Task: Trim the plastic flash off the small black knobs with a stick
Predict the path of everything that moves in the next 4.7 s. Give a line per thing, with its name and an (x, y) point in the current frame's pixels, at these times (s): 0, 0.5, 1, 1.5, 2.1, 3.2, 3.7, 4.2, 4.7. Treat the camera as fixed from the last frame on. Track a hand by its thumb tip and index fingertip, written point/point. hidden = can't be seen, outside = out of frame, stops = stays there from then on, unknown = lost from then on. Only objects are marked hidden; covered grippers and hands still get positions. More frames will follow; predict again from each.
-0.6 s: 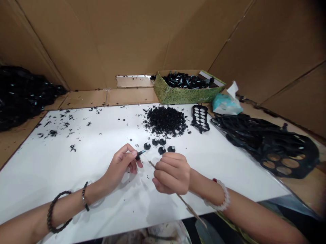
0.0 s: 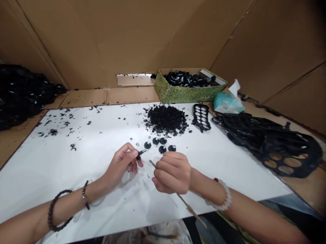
flat wooden stick: (178, 194) (173, 183) (163, 158) (159, 157) (165, 151) (170, 146) (195, 131) (187, 119) (157, 158)
small black knob with metal stem: (140, 154) (145, 161) (141, 155) (140, 154) (143, 156) (144, 158) (141, 152) stops
left hand: (138, 150)/(135, 157) (147, 163)/(140, 161) (140, 151)/(137, 157) (142, 156)/(139, 154) (143, 159)/(140, 154) (145, 159)/(141, 158) (141, 153)/(137, 153) stops
right hand: (153, 177)/(162, 178) (150, 161)/(158, 167) (149, 153)/(144, 147) (146, 152)/(147, 153) (148, 149)/(150, 153) (157, 139)/(158, 148) (176, 127)/(183, 131) (177, 124)/(181, 130) (141, 158)/(152, 160)

